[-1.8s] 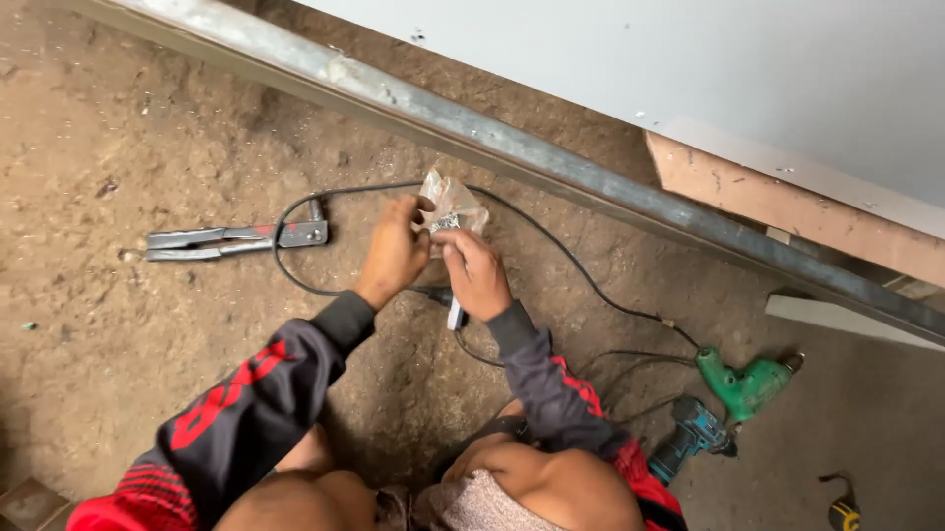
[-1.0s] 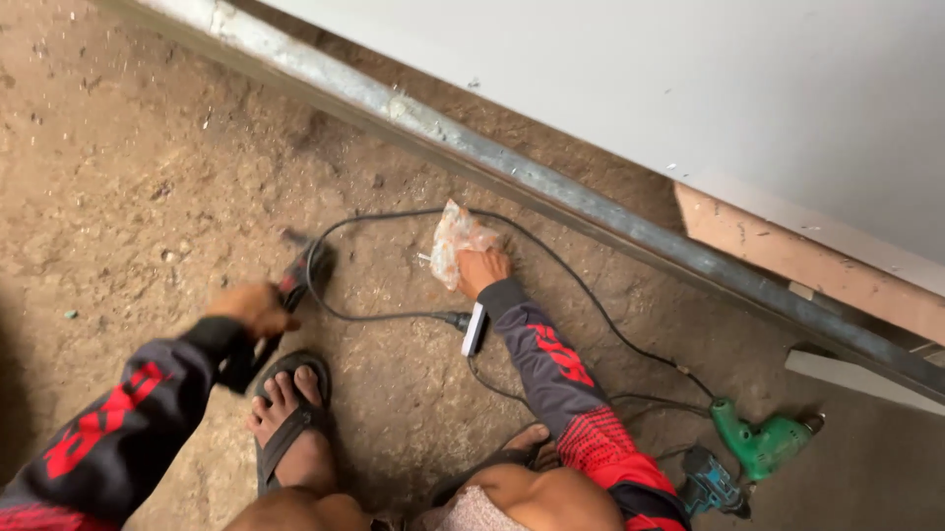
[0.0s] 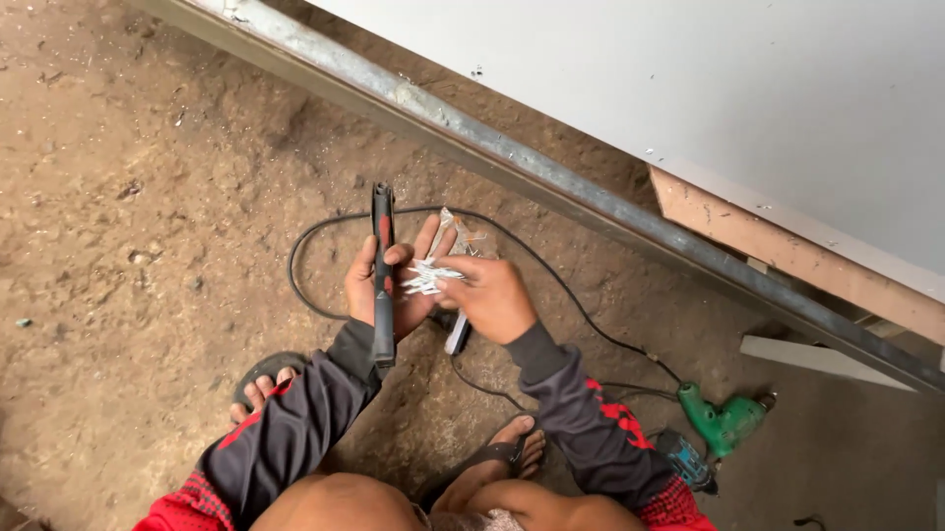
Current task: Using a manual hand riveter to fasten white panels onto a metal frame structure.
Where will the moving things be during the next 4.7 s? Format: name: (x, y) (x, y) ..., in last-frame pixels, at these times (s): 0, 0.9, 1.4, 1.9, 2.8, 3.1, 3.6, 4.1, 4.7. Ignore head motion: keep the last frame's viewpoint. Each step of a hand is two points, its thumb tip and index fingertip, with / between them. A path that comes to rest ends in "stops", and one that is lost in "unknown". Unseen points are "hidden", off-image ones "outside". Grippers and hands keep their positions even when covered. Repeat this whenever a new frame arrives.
black and red hand riveter: (384, 273) (349, 310) (376, 313) (418, 331) (588, 350) (599, 369) (592, 372) (622, 383) (732, 445)
white blind rivet: hidden hidden hidden hidden hidden (665, 337) (674, 355) (648, 337) (736, 401)
left hand: (369, 237)/(383, 265) (362, 301)/(350, 322) (379, 327)/(347, 329) (420, 343)/(397, 351) (530, 369)/(520, 356) (554, 383)/(529, 374) (538, 386)/(535, 378) (581, 404)/(575, 395) (631, 305)/(628, 325)
right hand: (441, 282)/(437, 260) (456, 282)/(453, 286) (490, 269)/(479, 271) (499, 270)/(476, 270) (671, 327)/(660, 315) (674, 334)/(662, 321) (682, 354)/(668, 337) (557, 377)/(576, 350) (673, 452)/(691, 412)

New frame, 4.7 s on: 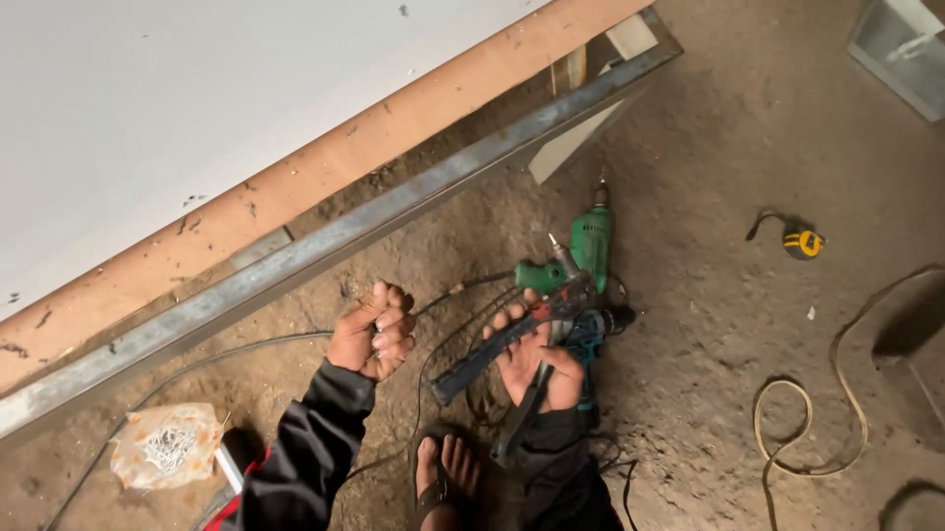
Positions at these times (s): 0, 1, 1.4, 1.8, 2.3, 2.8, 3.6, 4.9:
black and red hand riveter: (524, 339) (516, 338) (481, 348) (480, 338) (478, 343) (447, 178) (405, 165) (440, 150)
handful of white rivets: hidden hidden (410, 339) (408, 340) (326, 368) hidden hidden hidden
white blind rivet: (552, 239) (507, 240) (441, 253) (452, 241) (487, 263) (483, 57) (451, 74) (477, 53)
left hand: (378, 282)/(394, 300) (427, 331)/(410, 330) (413, 301)/(405, 332) (404, 306)/(420, 302) (324, 337)/(332, 327) (279, 266)/(308, 307) (350, 180)/(325, 222) (408, 158)/(385, 209)
right hand: (542, 351)/(533, 289) (532, 367)/(505, 308) (488, 390)/(457, 322) (473, 382)/(462, 309) (499, 365)/(479, 325) (531, 165)/(473, 135) (475, 130)/(417, 133) (573, 168)/(488, 174)

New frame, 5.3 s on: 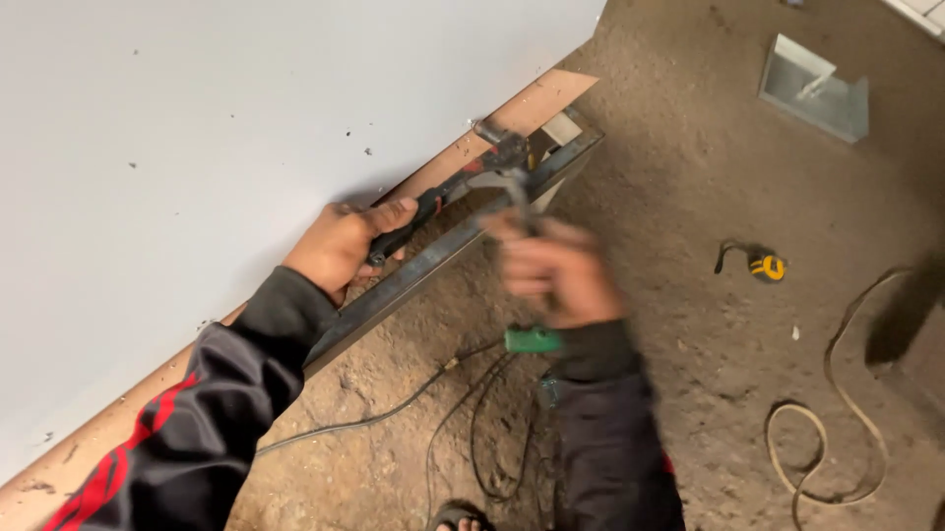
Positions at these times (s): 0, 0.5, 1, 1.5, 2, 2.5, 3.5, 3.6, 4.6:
black and red hand riveter: (447, 196) (460, 198) (510, 353) (448, 390) (468, 357) (507, 350) (392, 385) (399, 393) (445, 383)
left hand: (417, 196)/(408, 245) (423, 207)/(414, 249) (502, 395)/(487, 410) (465, 384)/(463, 406) (470, 375)/(465, 410) (419, 304)/(427, 301) (400, 386)/(408, 396) (389, 389)/(417, 408) (452, 398)/(452, 413)
right hand: (505, 243)/(500, 223) (481, 167)/(464, 178) (521, 343)/(506, 331) (470, 382)/(461, 380) (448, 360)/(454, 356) (490, 369)/(493, 352) (468, 324)/(469, 319) (428, 398)/(420, 397) (486, 298)/(482, 292)

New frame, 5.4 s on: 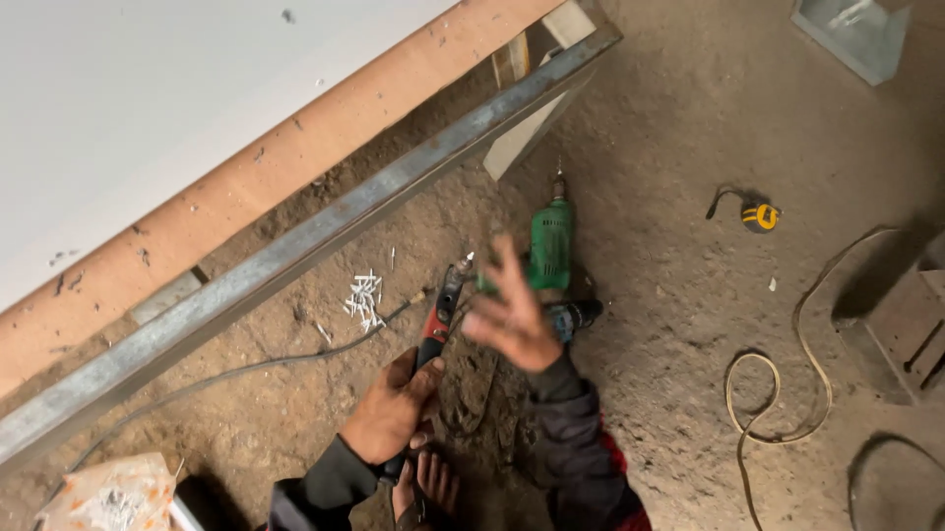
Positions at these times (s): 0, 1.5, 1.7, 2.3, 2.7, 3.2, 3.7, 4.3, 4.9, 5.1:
black and red hand riveter: (427, 351) (463, 76) (475, 84) (456, 52) (471, 74) (483, 94) (564, 122) (312, 429) outside outside
white blind rivet: (470, 257) outside (496, 2) outside outside (500, 8) (530, 52) hidden hidden hidden
white blind rivet: hidden hidden hidden hidden hidden hidden hidden hidden (317, 342) (259, 402)
left hand: (435, 366)/(445, 370) (452, 101)/(399, 137) (461, 132)/(442, 167) (427, 80)/(397, 138) (426, 80)/(410, 128) (459, 107)/(426, 157) (522, 162)/(514, 158) (290, 507)/(287, 499) outside outside
right hand: (469, 325)/(506, 235) (519, 56)/(476, 66) (482, 47)/(458, 70) (490, 19)/(443, 49) (461, 17)/(449, 61) (510, 54)/(477, 83) (539, 92)/(528, 105) (409, 272)/(421, 252) (323, 355)/(310, 340) (265, 402)/(264, 388)

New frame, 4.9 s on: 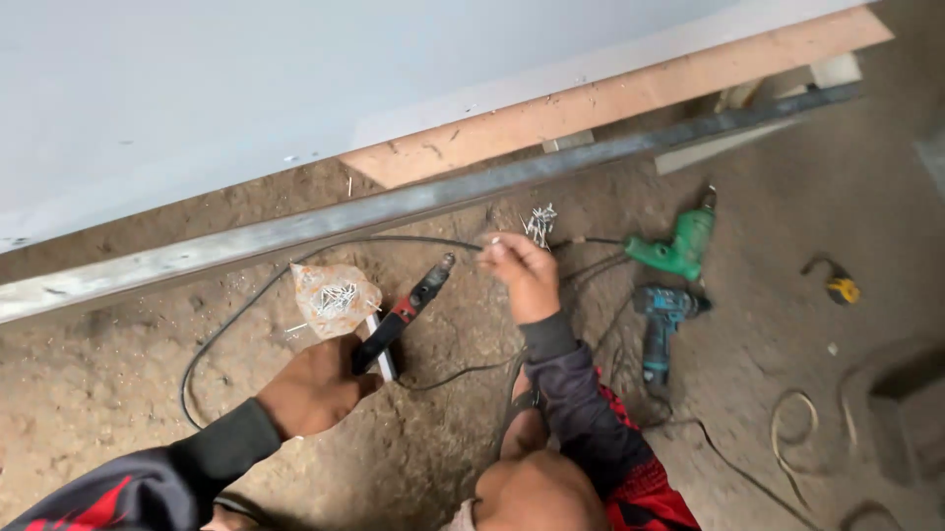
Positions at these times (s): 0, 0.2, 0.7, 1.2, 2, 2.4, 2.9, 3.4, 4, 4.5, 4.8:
black and red hand riveter: (388, 327) (395, 330) (406, 343) (452, 333) (526, 211) (518, 212) (528, 185) (508, 211) (520, 202) (542, 295) (400, 365)
white blind rivet: (495, 242) (483, 250) (494, 270) (525, 227) (583, 119) (574, 137) (585, 113) (549, 143) (569, 139) hidden hidden
left hand: (370, 385)/(357, 384) (381, 391)/(371, 376) (369, 416)/(359, 408) (441, 386)/(429, 406) (503, 223)/(431, 262) (493, 220)/(430, 259) (477, 207)/(424, 229) (460, 250)/(428, 242) (473, 208)/(428, 215) (504, 349)/(437, 351) (342, 419)/(348, 414)
right hand: (497, 253)/(489, 239) (491, 250)/(487, 243) (499, 271)/(499, 264) (452, 364)/(480, 297) (576, 215)/(536, 187) (562, 211)/(517, 193) (488, 169)/(487, 191) (505, 177)/(485, 198) (549, 188)/(501, 181) (542, 286)/(527, 285) (477, 333)/(481, 319)

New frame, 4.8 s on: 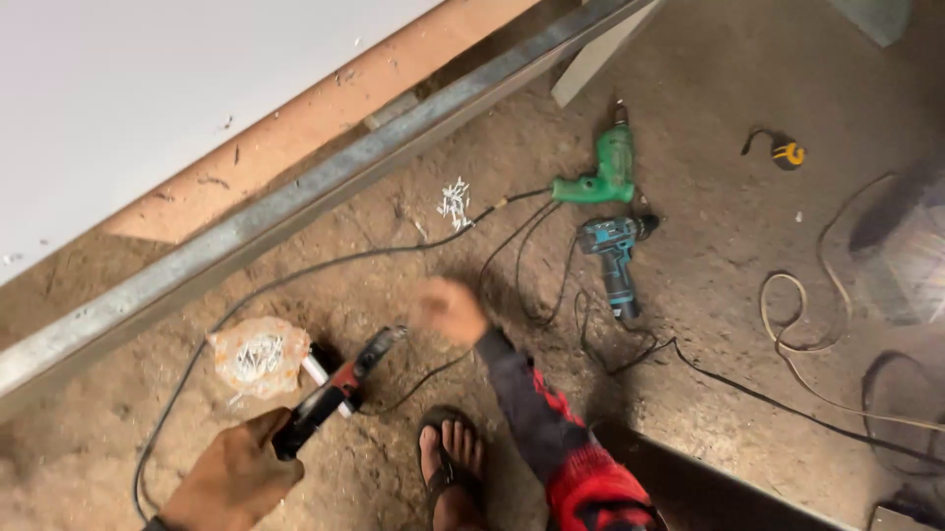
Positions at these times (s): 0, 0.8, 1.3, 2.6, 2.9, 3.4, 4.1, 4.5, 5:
black and red hand riveter: (334, 392) (348, 383) (354, 378) (506, 33) (512, 25) (517, 3) (489, 14) (493, 15) outside
white blind rivet: hidden (412, 228) (398, 285) outside outside outside outside outside outside
left hand: (287, 471)/(294, 463) (334, 450)/(327, 444) (346, 440)/(337, 434) (486, 74)/(438, 116) (490, 53)/(445, 99) (468, 44)/(444, 92) (437, 48)/(408, 75) (433, 57)/(405, 85) (448, 2)/(420, 32)
right hand: (418, 322)/(419, 307) (416, 235)/(411, 226) (403, 291)/(396, 282) (562, 2)/outside outside outside outside/(457, 2) (567, 30)/(532, 31) outside/(449, 2)

